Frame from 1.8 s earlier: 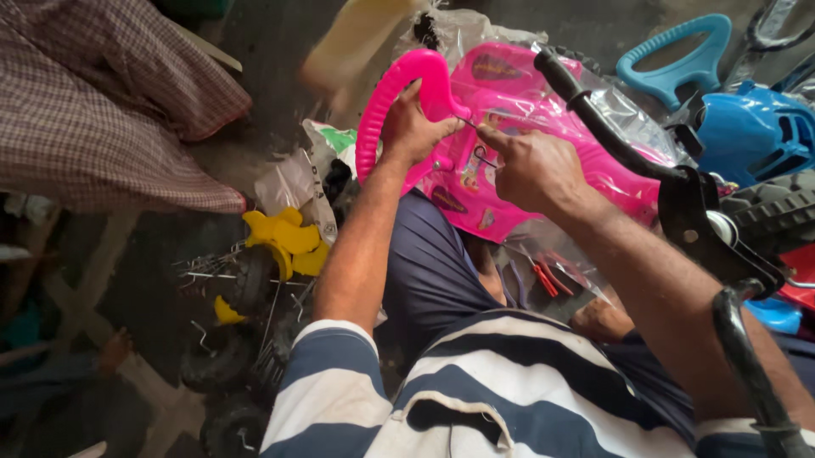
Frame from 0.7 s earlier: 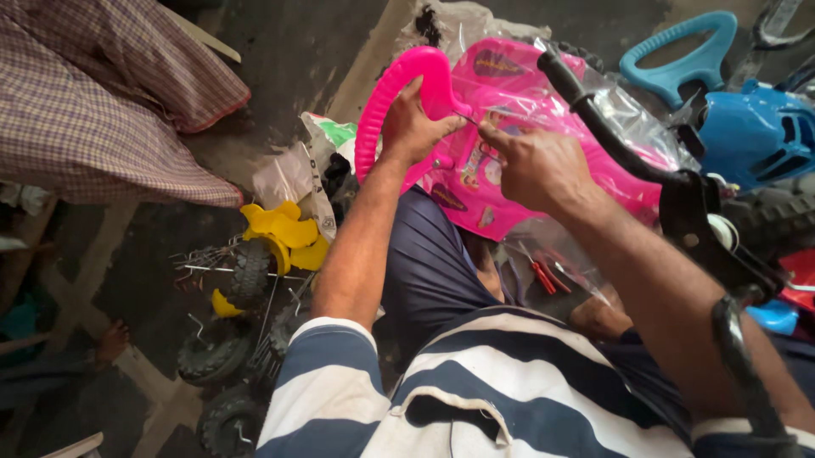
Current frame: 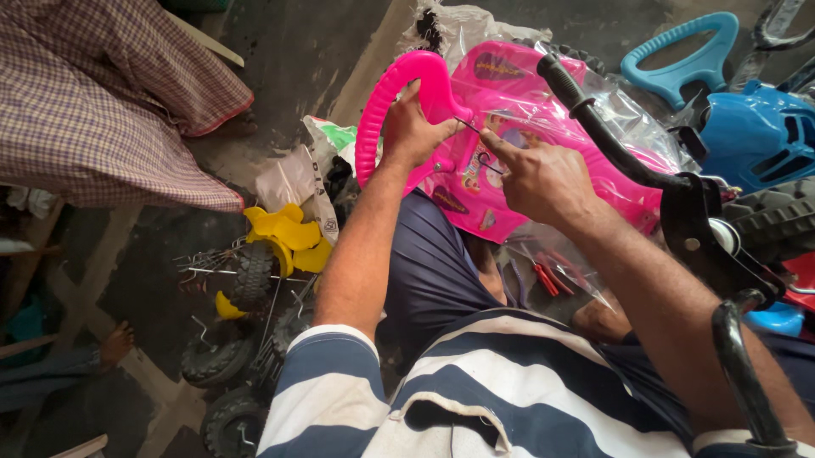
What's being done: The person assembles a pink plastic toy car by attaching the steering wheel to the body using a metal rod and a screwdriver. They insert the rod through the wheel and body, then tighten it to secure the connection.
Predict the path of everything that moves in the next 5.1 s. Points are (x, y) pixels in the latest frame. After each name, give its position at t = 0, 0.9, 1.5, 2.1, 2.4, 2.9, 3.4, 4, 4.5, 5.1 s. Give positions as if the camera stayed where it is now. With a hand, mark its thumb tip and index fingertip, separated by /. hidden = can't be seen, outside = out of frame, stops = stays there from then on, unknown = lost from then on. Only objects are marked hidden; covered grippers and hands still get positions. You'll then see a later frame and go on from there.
pink plastic toy tricycle: (542, 132) (542, 135) (541, 133) (544, 134) (542, 132) (543, 128) (543, 130) (542, 131) (542, 135) (568, 180)
thin metal screwdriver: (481, 131) (479, 132) (477, 134) (481, 133) (479, 132) (480, 130) (479, 132) (478, 133) (522, 143) (730, 252)
left hand: (462, 124)/(435, 83) (464, 123)/(435, 83) (462, 123)/(433, 83) (465, 126)/(431, 81) (462, 123)/(432, 82) (464, 127)/(438, 87) (461, 123)/(428, 84) (462, 128)/(432, 85) (459, 125)/(449, 106) (503, 59)/(486, 42)
right hand: (508, 178)/(483, 124) (505, 179)/(486, 129) (508, 187)/(486, 132) (505, 179)/(486, 131) (507, 181)/(485, 130) (519, 170)/(486, 128) (505, 184)/(486, 131) (514, 172)/(483, 130) (532, 175)/(504, 134) (631, 247)/(658, 233)

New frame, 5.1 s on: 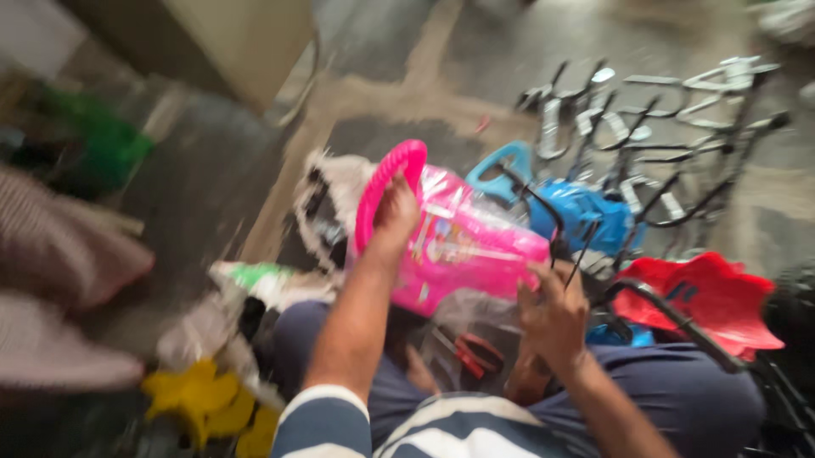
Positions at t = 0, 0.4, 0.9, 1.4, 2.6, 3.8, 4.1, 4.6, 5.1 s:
pink plastic toy tricycle: (471, 254) (499, 248) (476, 265) (480, 268) (441, 286) (498, 211) (498, 211) (492, 208) (486, 207)
thin metal screwdriver: (574, 268) (579, 286) (604, 245) (622, 201) (306, 191) (598, 310) stops
left hand: (405, 185)/(390, 176) (481, 228)/(473, 213) (405, 185)/(423, 186) (396, 212)/(411, 200) (479, 333)/(488, 314) (525, 193)/(507, 176) (521, 193)/(501, 173) (523, 195)/(515, 181) (502, 192)/(490, 188)
right hand: (520, 282)/(531, 267) (542, 304)/(550, 290) (553, 263)/(588, 239) (579, 227)/(606, 238) (351, 203)/(351, 199) (566, 267)/(569, 222) (582, 249)/(593, 207) (503, 287)/(501, 278) (474, 239)/(468, 234)

